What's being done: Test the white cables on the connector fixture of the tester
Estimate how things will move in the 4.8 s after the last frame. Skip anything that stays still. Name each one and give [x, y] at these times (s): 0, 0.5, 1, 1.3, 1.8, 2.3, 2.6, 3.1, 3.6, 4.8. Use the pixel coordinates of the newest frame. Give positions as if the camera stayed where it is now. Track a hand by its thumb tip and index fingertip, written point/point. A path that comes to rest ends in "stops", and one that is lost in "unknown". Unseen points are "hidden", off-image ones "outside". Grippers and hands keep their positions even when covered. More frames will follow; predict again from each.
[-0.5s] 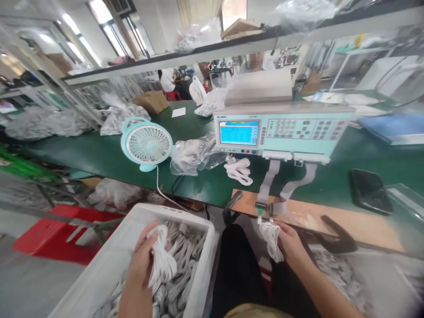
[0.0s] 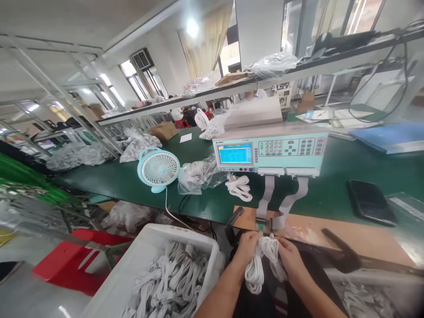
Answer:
coiled white cable: [258, 269] [268, 294] [286, 297] [298, 291] [296, 285] [277, 290] [281, 289] [269, 253] [273, 255] [269, 256]
coiled white cable: [251, 274] [261, 307] [274, 311] [265, 316] [266, 310] [267, 305] [271, 305] [260, 280] [251, 270] [258, 272]
left hand: [262, 230]/[263, 241] [269, 255]/[274, 263] [275, 260]/[281, 260] [278, 273]/[280, 272] [287, 284]/[294, 285] [273, 257]/[274, 265] [277, 259]/[280, 267] [262, 242]/[265, 243] [260, 237]/[260, 249] [262, 230]/[260, 242]
right hand: [270, 238]/[271, 242] [342, 287]/[352, 291] [289, 287]/[285, 277] [293, 276]/[286, 268] [294, 266]/[296, 253] [295, 293]/[276, 274] [285, 275]/[282, 281] [271, 239]/[269, 243] [269, 237]/[268, 240] [267, 238]/[267, 241]

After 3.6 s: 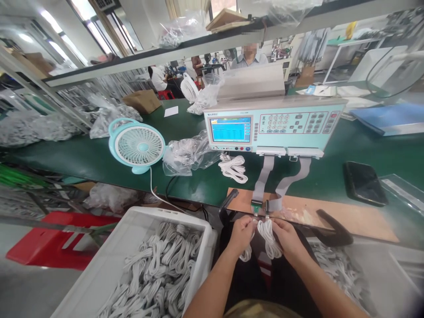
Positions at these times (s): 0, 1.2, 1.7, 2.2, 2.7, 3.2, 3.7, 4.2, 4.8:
coiled white cable: [246, 253] [253, 254] [257, 253] [272, 271] [284, 268] [268, 250] [263, 240] [266, 237] [265, 237]
left hand: [256, 220]/[255, 232] [258, 213]/[255, 225] [259, 215]/[258, 226] [263, 226]/[269, 239] [282, 256]/[280, 243] [266, 236]/[262, 241] [259, 222]/[258, 227] [259, 221]/[259, 230] [260, 219]/[261, 227]
right hand: [266, 221]/[263, 223] [265, 223]/[263, 225] [265, 223]/[264, 227] [338, 264]/[338, 258] [289, 263]/[287, 264] [271, 232]/[270, 234] [267, 224]/[269, 230] [266, 221]/[266, 226] [265, 222]/[262, 223]

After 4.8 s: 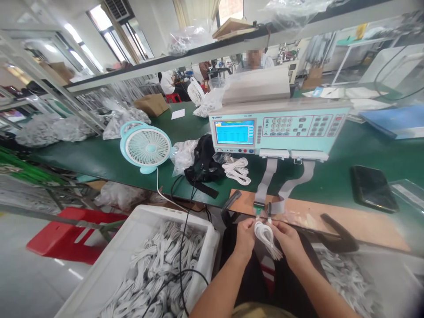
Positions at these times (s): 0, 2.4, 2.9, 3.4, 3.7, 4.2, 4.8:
coiled white cable: hidden hidden hidden [182, 287] [259, 268] [292, 269] [290, 270]
coiled white cable: hidden hidden hidden [168, 302] [249, 279] [255, 267] hidden

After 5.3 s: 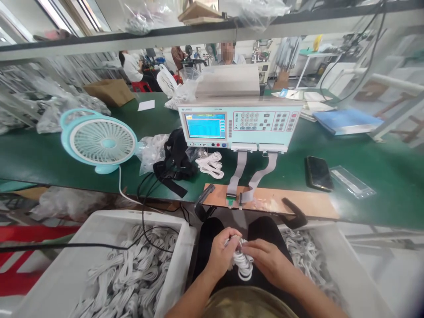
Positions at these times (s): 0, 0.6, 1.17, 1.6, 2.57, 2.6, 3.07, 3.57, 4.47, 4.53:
coiled white cable: [244, 261] [237, 229] [238, 227] [236, 227] [236, 226] [236, 225] [237, 226] hidden hidden hidden
coiled white cable: hidden [223, 250] [218, 239] [225, 238] [226, 237] [226, 237] [230, 243] [235, 250] [250, 250] [248, 248]
left hand: [238, 236]/[242, 239] [231, 230]/[236, 222] [231, 214]/[232, 223] [230, 210]/[232, 218] [231, 206]/[231, 216] [231, 206]/[231, 216] [230, 205]/[231, 215] [226, 213]/[232, 224] [246, 242]/[250, 246] [242, 237]/[245, 241]
right hand: [253, 257]/[239, 250] [239, 214]/[240, 222] [238, 210]/[237, 217] [239, 212]/[236, 216] stops

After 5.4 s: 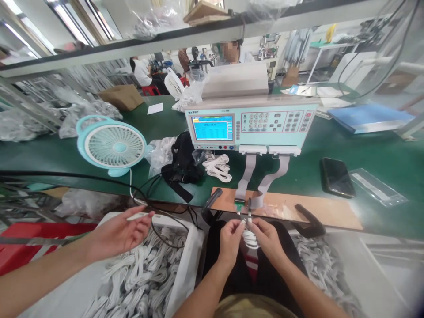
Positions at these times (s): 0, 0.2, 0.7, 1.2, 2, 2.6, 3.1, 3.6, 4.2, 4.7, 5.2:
coiled white cable: [250, 238] [250, 236] [249, 236] [247, 234] [246, 233] [247, 234] [248, 236] [290, 265] hidden hidden hidden
coiled white cable: hidden hidden hidden hidden hidden [150, 251] [235, 242] [246, 259] [264, 288] [254, 271] [252, 276]
coiled white cable: hidden hidden hidden hidden hidden [140, 250] [223, 253] [233, 269] [247, 293] [235, 285] [224, 278]
left hand: [244, 224]/[245, 226] [243, 223]/[244, 225] [238, 219]/[238, 230] [239, 217]/[244, 224] [164, 245]/[161, 246] [147, 235]/[141, 236] [238, 215]/[239, 221] unknown
right hand: [250, 222]/[249, 228] [250, 221]/[248, 225] [249, 217]/[247, 223] [248, 220]/[247, 224] [246, 222]/[248, 224] [247, 219]/[246, 221] [249, 217]/[249, 224] [280, 242]/[284, 252] [269, 284]/[262, 285] [252, 259]/[257, 267] [253, 265]/[254, 266]

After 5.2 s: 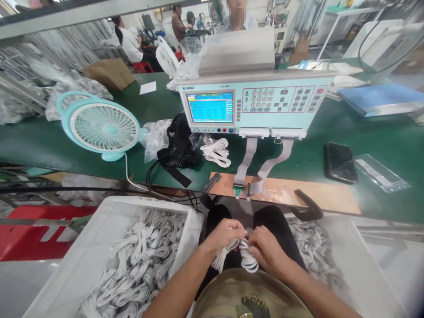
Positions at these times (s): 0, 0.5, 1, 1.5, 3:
coiled white cable: [248, 255] [250, 227] [247, 218] stops
coiled white cable: [221, 257] [232, 246] [229, 239] [222, 235] [229, 234]
left hand: [248, 232]/[244, 237] [243, 214]/[243, 218] [241, 208]/[241, 209] [239, 205]/[239, 214] [239, 196]/[239, 207]
right hand: [249, 246]/[250, 247] [251, 215]/[247, 222] [247, 205]/[243, 208] [246, 202]/[242, 206] [244, 201]/[240, 202]

